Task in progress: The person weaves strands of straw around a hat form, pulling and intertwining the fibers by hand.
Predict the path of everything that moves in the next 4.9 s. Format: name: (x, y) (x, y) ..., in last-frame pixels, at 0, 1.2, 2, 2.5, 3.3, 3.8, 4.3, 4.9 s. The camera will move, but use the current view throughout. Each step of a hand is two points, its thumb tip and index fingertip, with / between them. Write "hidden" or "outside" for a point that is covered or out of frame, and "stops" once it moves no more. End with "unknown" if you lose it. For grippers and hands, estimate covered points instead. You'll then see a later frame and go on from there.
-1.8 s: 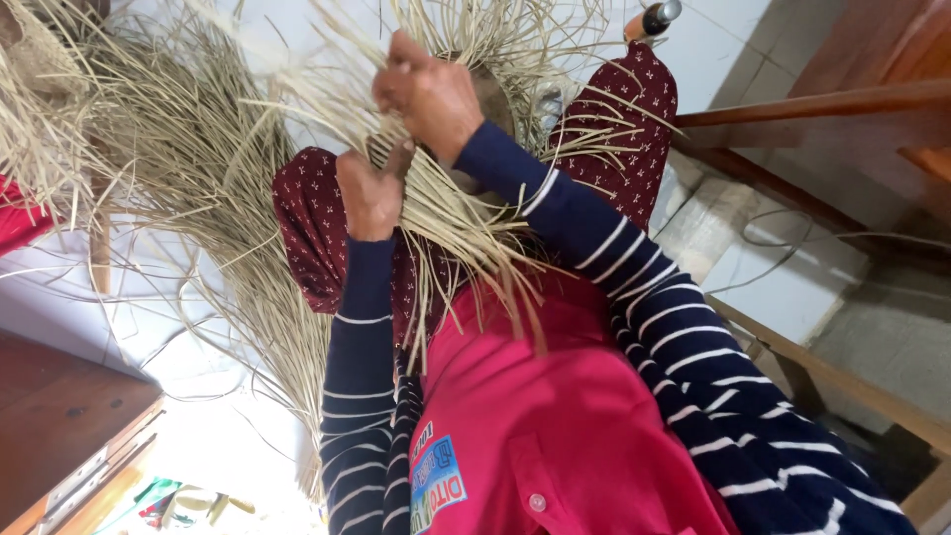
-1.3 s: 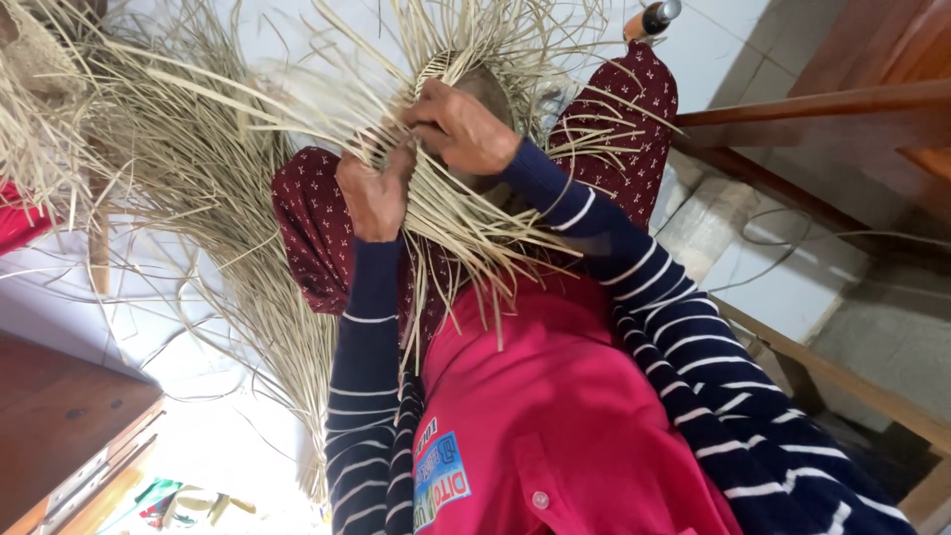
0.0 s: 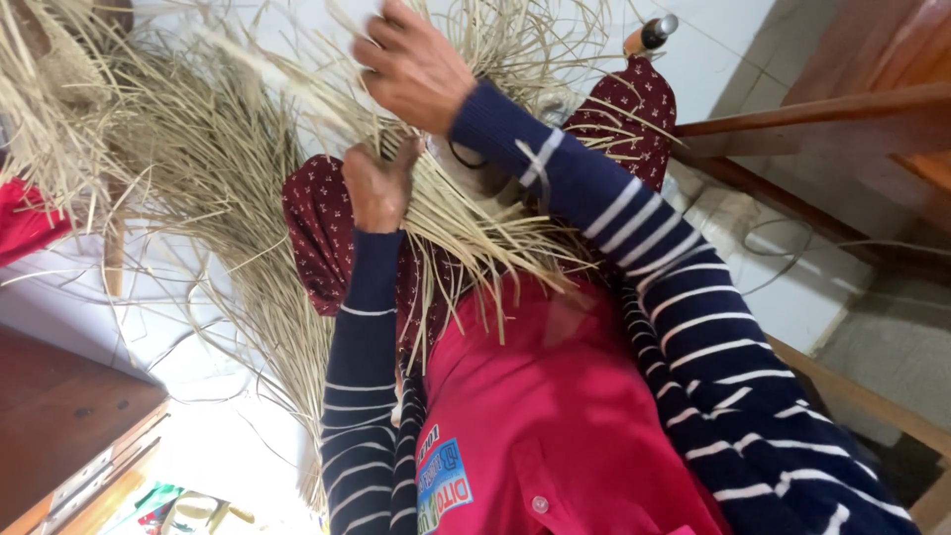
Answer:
partly woven straw hat on wooden form: (464, 146) (471, 146) (465, 145) (454, 150) (452, 162) (454, 152) (454, 156) (463, 149)
left hand: (416, 141)/(391, 170) (434, 144)/(377, 143) (403, 197)/(394, 186) (391, 187)/(391, 209) (389, 187)/(395, 190) (352, 206)/(373, 188) (388, 187)/(388, 192) (392, 182)/(389, 192)
right hand: (370, 71)/(382, 72) (375, 246)/(376, 250) (375, 292)/(371, 300) (428, 171)/(393, 170) (372, 128)/(388, 128) (412, 164)/(397, 145) (377, 171)/(384, 155) (379, 171)/(395, 149)

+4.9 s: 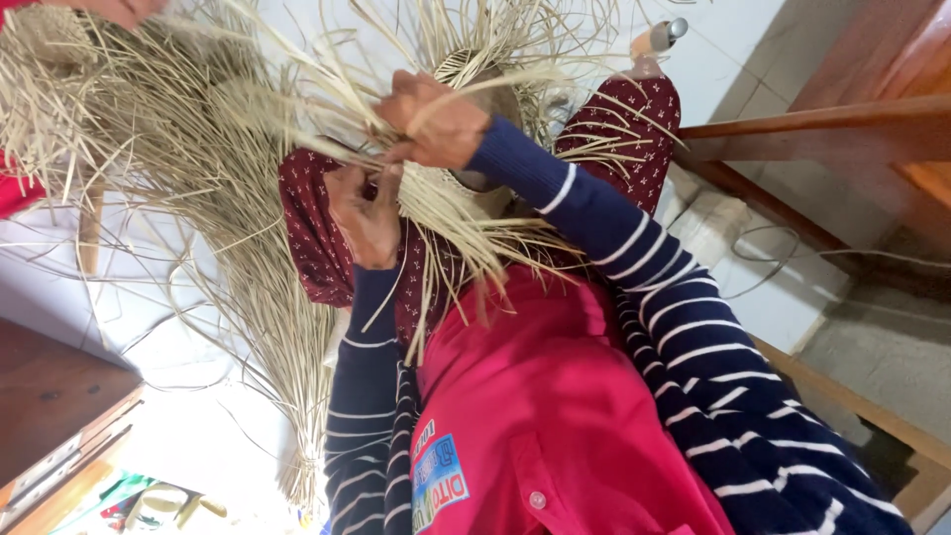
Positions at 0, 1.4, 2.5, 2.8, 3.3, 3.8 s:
left hand: (393, 165)/(390, 176) (401, 160)/(392, 153) (406, 154)/(401, 148) (408, 153)/(398, 178) (414, 142)/(410, 153) (408, 145)/(400, 182)
right hand: (380, 155)/(396, 133) (400, 155)/(402, 147) (403, 146)/(414, 135) (418, 140)/(408, 144) (418, 152)/(428, 152) (427, 151)/(437, 155)

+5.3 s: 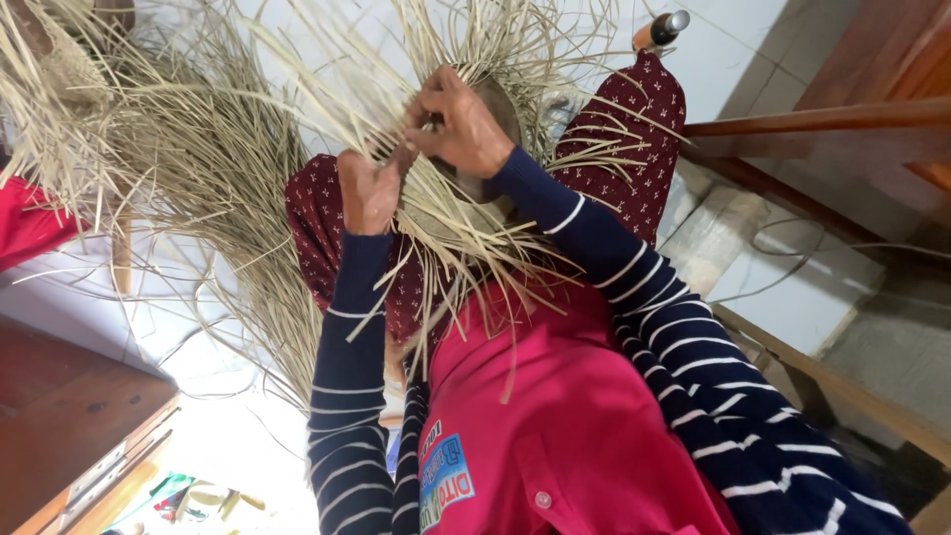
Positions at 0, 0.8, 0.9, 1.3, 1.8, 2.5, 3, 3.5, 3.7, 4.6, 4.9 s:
partly woven straw hat on wooden form: (464, 149) (468, 150) (463, 149) (474, 153) (466, 137) (434, 121) (435, 116) (422, 121) (420, 101) (411, 89) (428, 135)
left hand: (409, 143)/(393, 185) (366, 125)/(380, 146) (335, 118)/(355, 138) (348, 157)/(340, 145) (360, 138)/(350, 116) (340, 206)/(333, 181) (405, 150)/(378, 151) (389, 146)/(385, 177) (390, 142)/(374, 187) (341, 144)/(339, 138) (283, 236)/(248, 218)
right hand: (409, 139)/(415, 131) (427, 260)/(393, 262) (448, 265)/(441, 284) (553, 134)/(526, 153) (498, 110)/(500, 68) (462, 118)/(451, 81) (438, 201)/(428, 194) (490, 15)/(492, 20) outside unknown

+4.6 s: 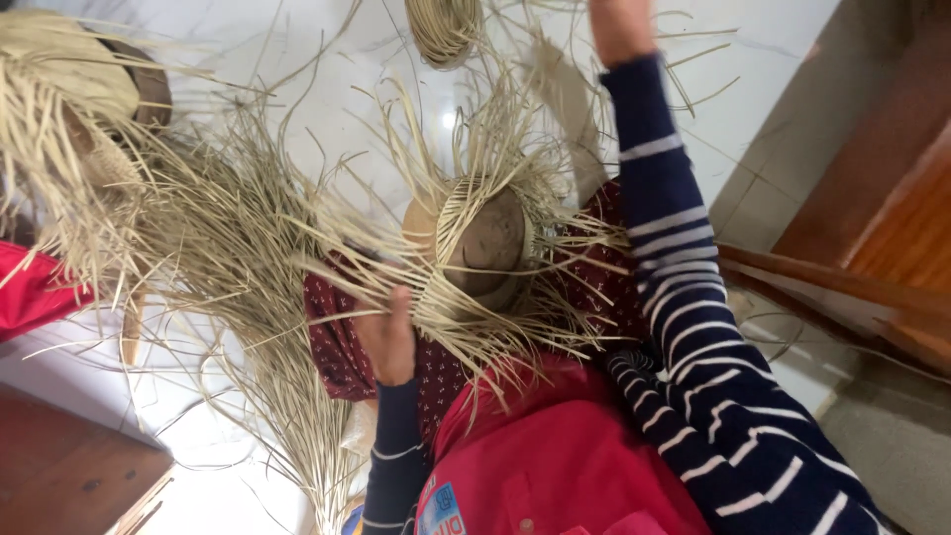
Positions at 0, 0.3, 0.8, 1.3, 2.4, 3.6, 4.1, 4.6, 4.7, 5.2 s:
partly woven straw hat on wooden form: (473, 241) (484, 276) (484, 276) (484, 276) (484, 276) (484, 276) (484, 276) (484, 276) (484, 276) (468, 266)
single long straw strand: hidden hidden outside (636, 465) (543, 345) outside (507, 373) (537, 261) (541, 243) (393, 356)
left hand: (394, 281)/(390, 269) (365, 439)/(334, 429) outside/(439, 515) outside (258, 403)/(264, 398) outside/(451, 506) (48, 532)/(61, 498) (211, 406)/(250, 369) (320, 467)/(351, 407) (365, 373)/(366, 371)

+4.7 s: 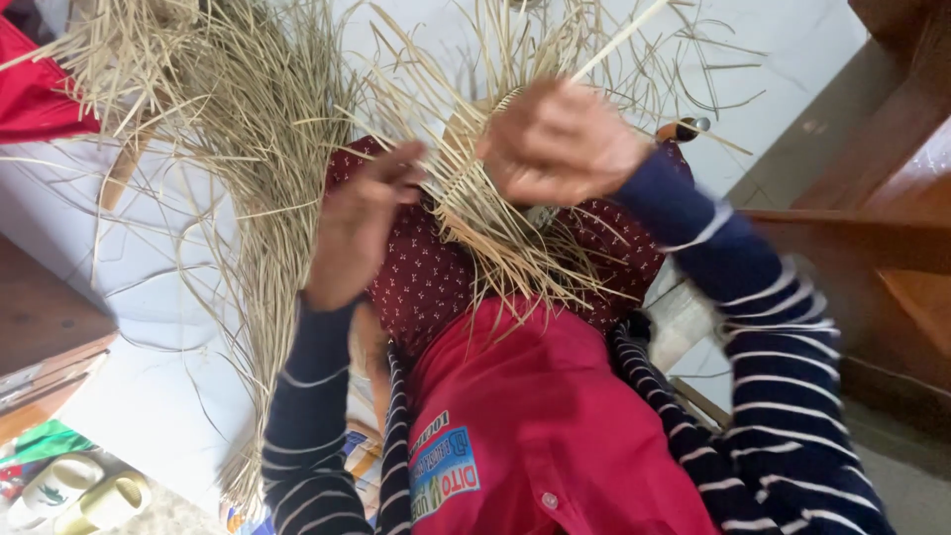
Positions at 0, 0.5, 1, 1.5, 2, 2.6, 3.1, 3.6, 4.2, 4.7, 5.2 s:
partly woven straw hat on wooden form: (493, 175) (498, 151) (492, 150) (497, 156) (496, 144) (499, 146) (501, 146) (504, 143) (507, 147) stops
single long straw strand: (606, 51) (416, 208) hidden hidden hidden hidden hidden hidden hidden hidden hidden
left hand: (380, 192)/(411, 165) (384, 222)/(384, 221) (422, 222)/(411, 200) (437, 194)/(438, 201) (427, 196)/(423, 188) (436, 193)/(429, 183) (438, 184)/(434, 182) (445, 187)/(440, 186) (447, 181)/(446, 180) (442, 185)/(438, 182) (449, 182)/(441, 180)
right hand: (498, 137)/(521, 153) (444, 190)/(451, 188) (438, 191)/(437, 191) (546, 111)/(509, 99) (431, 182)/(424, 185) (446, 201)/(446, 198) (445, 201)/(449, 196) (448, 180)/(443, 173) (456, 165)/(446, 162) (450, 172)/(447, 162) (441, 157)/(448, 145)

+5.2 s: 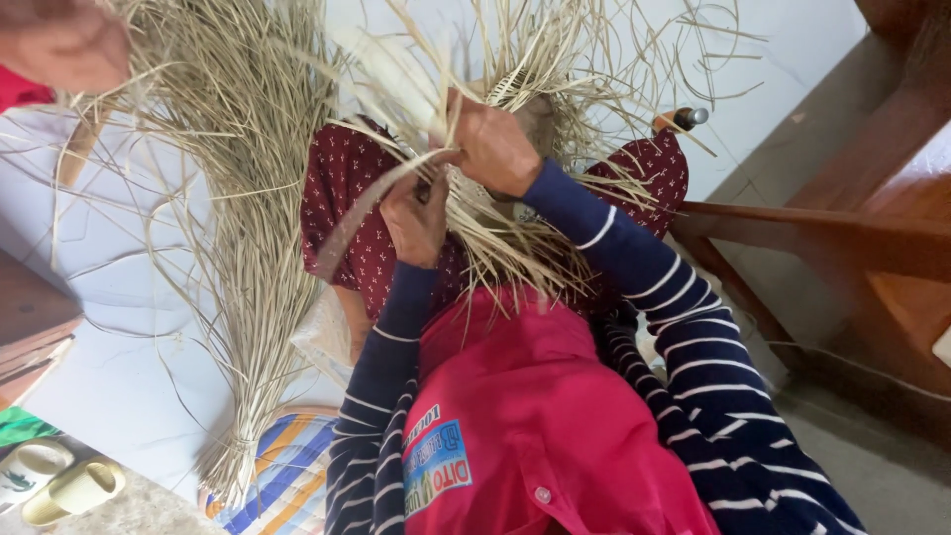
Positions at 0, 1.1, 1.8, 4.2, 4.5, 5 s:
partly woven straw hat on wooden form: (502, 141) (489, 157) (501, 154) (522, 148) (519, 153) (518, 155)
left hand: (446, 173)/(436, 171) (443, 179)/(434, 165) (457, 168)/(449, 163) (480, 152)/(440, 178) (465, 165)/(452, 151) (481, 150)/(448, 190)
right hand: (437, 146)/(445, 133) (438, 151)/(441, 140) (447, 158)/(455, 150) (501, 156)/(493, 147) (502, 174)/(498, 171) (502, 129)/(500, 121)

